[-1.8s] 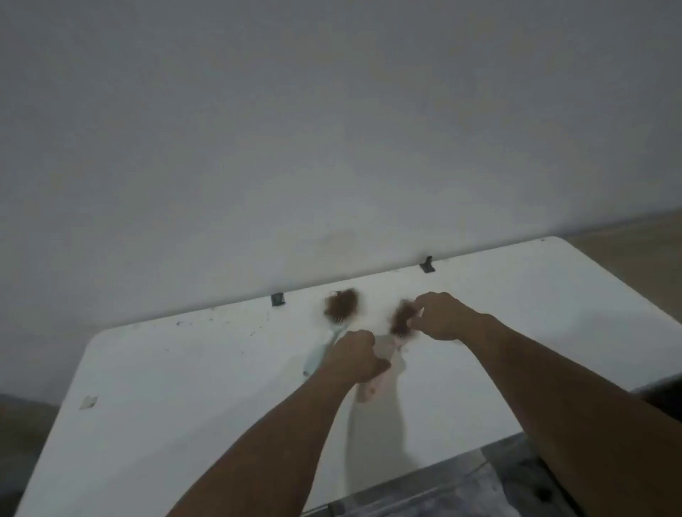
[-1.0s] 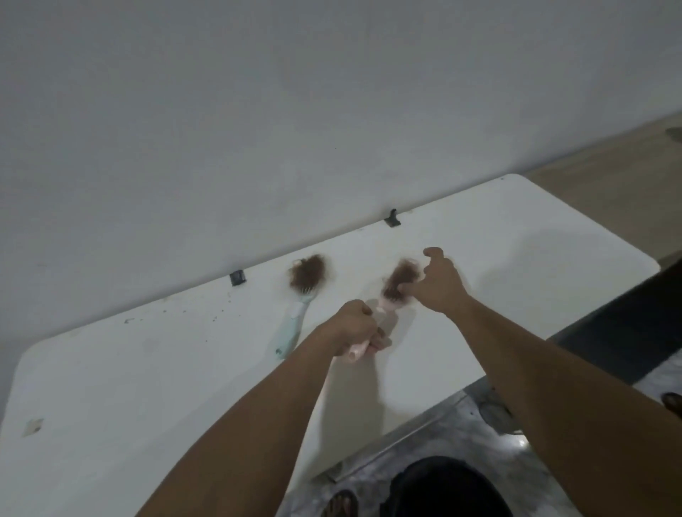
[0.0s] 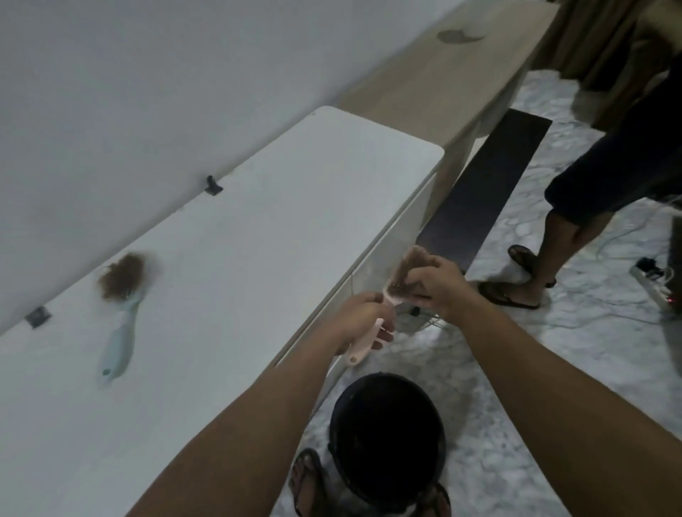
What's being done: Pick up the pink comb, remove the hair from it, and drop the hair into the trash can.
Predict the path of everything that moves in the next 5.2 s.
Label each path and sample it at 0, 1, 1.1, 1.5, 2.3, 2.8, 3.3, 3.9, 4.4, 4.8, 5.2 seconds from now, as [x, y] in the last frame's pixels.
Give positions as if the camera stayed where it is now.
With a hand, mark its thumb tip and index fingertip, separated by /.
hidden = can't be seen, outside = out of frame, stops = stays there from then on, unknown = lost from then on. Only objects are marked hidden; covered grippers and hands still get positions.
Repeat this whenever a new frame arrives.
pink comb: [388, 300] [377, 418] [376, 429] [380, 471] [359, 476] [355, 473] [351, 473] [352, 467] stops
left hand: [392, 318]/[392, 308] [388, 421]/[379, 430] [384, 430]/[375, 437] [383, 472]/[372, 480] [367, 472]/[351, 480] [363, 467]/[349, 476] [359, 467]/[344, 475] [358, 464]/[346, 472] [359, 470]/[356, 477] [357, 466]/[354, 472] [356, 465]/[355, 474]
right hand: [405, 282]/[404, 266] [404, 406]/[400, 392] [402, 418]/[401, 401] [406, 465]/[408, 443] [390, 459]/[386, 455] [375, 472]/[372, 446] [388, 455]/[390, 434] [396, 445]/[394, 442] [372, 466]/[372, 451] [396, 448]/[393, 438] [382, 461]/[376, 454]

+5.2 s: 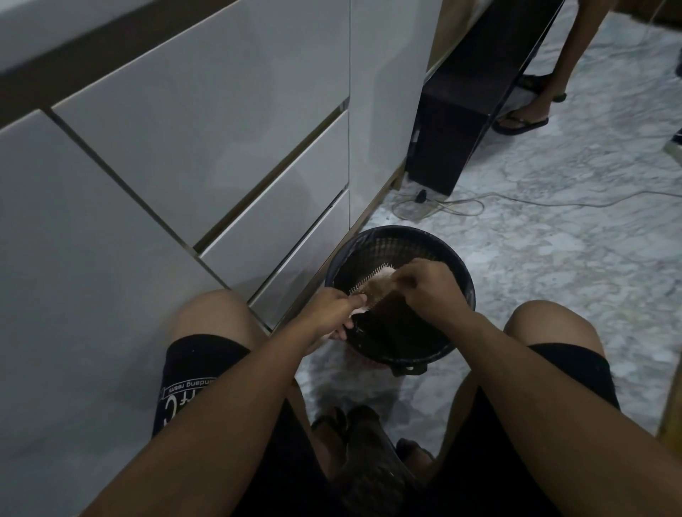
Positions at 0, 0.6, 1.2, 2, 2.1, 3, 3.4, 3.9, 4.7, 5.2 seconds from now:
right hand: [399, 281]/[390, 277] [379, 299]/[376, 279] [382, 301]/[375, 278] [393, 286]/[384, 279] [409, 274]/[398, 269] [390, 281]/[386, 280] [375, 298]/[371, 273] [403, 271]/[398, 268] [396, 274]/[391, 263] [409, 271]/[403, 272]

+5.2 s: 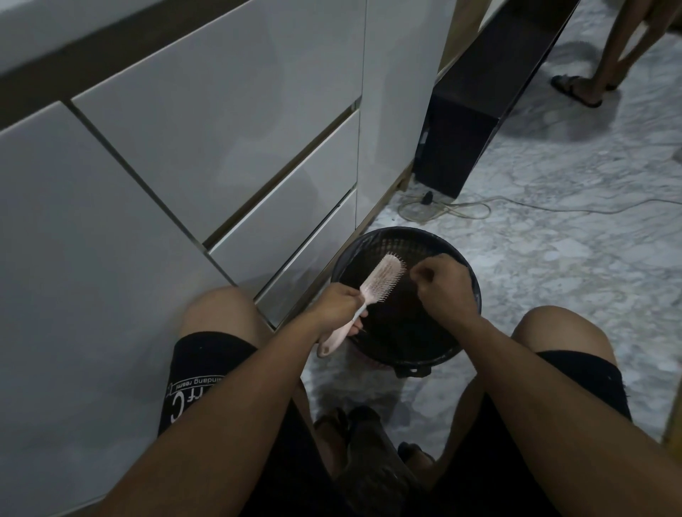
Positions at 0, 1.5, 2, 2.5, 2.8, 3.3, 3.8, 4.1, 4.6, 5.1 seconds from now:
pink comb: [365, 298] [359, 292] [359, 284] [353, 277] [346, 273] [360, 282] [364, 285] [367, 285] [357, 276] [341, 265]
left hand: [360, 299]/[367, 305] [356, 297]/[364, 301] [353, 296]/[361, 304] [348, 286]/[361, 288] [346, 280]/[356, 284] [357, 292]/[367, 292] [358, 294]/[365, 290] [361, 294]/[368, 287] [352, 284]/[360, 284] [341, 273]/[343, 266]
right hand: [417, 273]/[411, 274] [400, 284]/[409, 262] [375, 293]/[397, 248] [399, 280]/[393, 275] [394, 289]/[388, 280] [370, 276]/[383, 264] [400, 265]/[398, 271] [382, 262]/[403, 262] [383, 278]/[380, 286] [391, 277]/[383, 273]

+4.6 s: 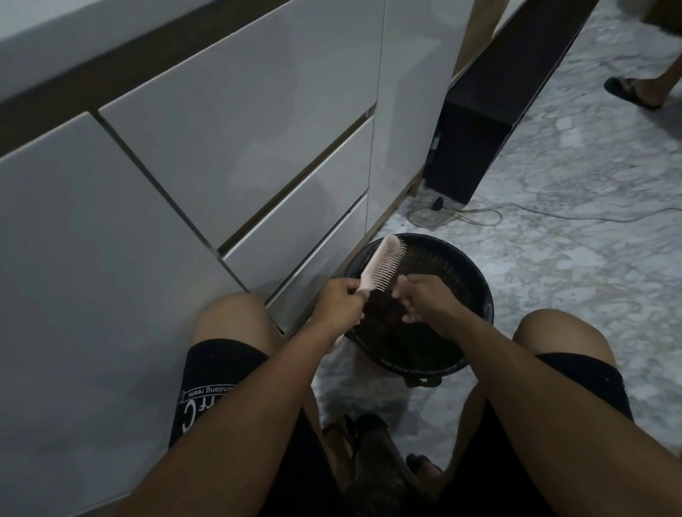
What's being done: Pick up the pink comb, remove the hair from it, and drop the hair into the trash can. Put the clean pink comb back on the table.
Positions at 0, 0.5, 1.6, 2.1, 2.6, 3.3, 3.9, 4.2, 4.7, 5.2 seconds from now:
pink comb: [369, 284] [353, 272] [381, 290] [381, 294] [384, 280] [341, 77] outside outside outside outside
left hand: [364, 292]/[372, 292] [353, 281]/[355, 274] [379, 304]/[377, 285] [379, 306]/[379, 289] [380, 294]/[379, 278] [338, 113]/[327, 70] outside outside outside outside
right hand: [395, 286]/[393, 295] [403, 286]/[395, 281] [402, 271]/[401, 283] [414, 258]/[417, 264] [416, 267]/[421, 247] outside outside outside outside outside

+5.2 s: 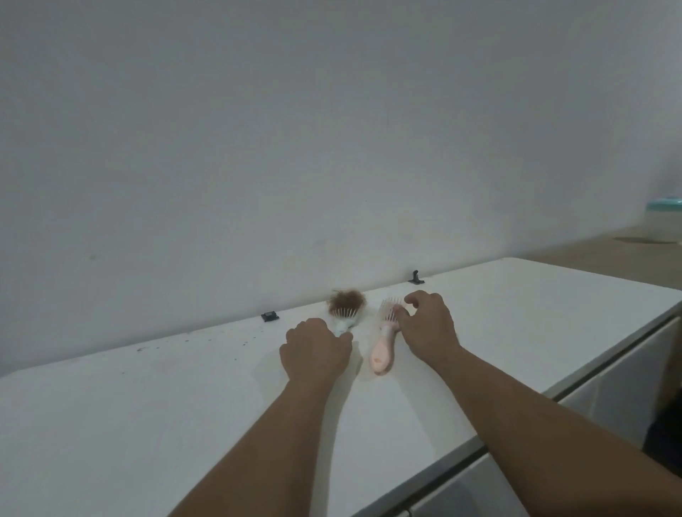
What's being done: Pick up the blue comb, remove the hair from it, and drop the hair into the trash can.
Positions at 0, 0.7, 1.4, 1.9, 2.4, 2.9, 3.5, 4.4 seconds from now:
light blue comb: [340, 327] [386, 275] [643, 440] outside outside outside outside outside
left hand: [342, 331]/[325, 344] [376, 309]/[375, 310] outside/[651, 463] outside outside outside outside outside
right hand: [398, 307]/[405, 302] [427, 268]/[435, 262] outside outside outside outside outside outside

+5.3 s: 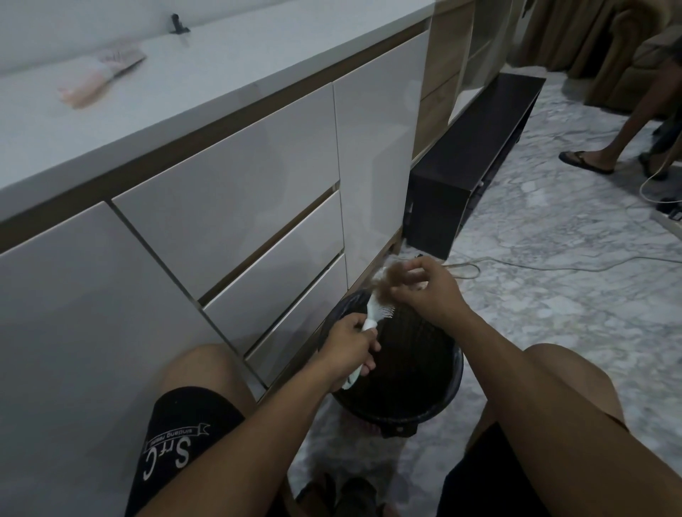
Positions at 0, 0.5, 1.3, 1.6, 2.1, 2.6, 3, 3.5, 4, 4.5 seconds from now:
light blue comb: [373, 319] [376, 327] [358, 317] [358, 326] [362, 331] [358, 331] [367, 324] [360, 318] [346, 305] [350, 298]
left hand: [372, 327]/[378, 324] [381, 327]/[387, 326] [361, 291]/[361, 315] [361, 299]/[364, 324] [373, 279]/[376, 319] [370, 296]/[368, 319] [387, 299]/[379, 323] [379, 288]/[375, 317] [364, 285]/[358, 311] [375, 288]/[364, 301]
right hand: [390, 291]/[402, 272] [392, 296]/[399, 273] [402, 287]/[410, 281] [403, 289]/[403, 285] [391, 301]/[381, 292] [386, 277]/[392, 281] [400, 291]/[395, 283] [385, 298]/[382, 275] [408, 293]/[405, 285] [415, 276]/[415, 271]

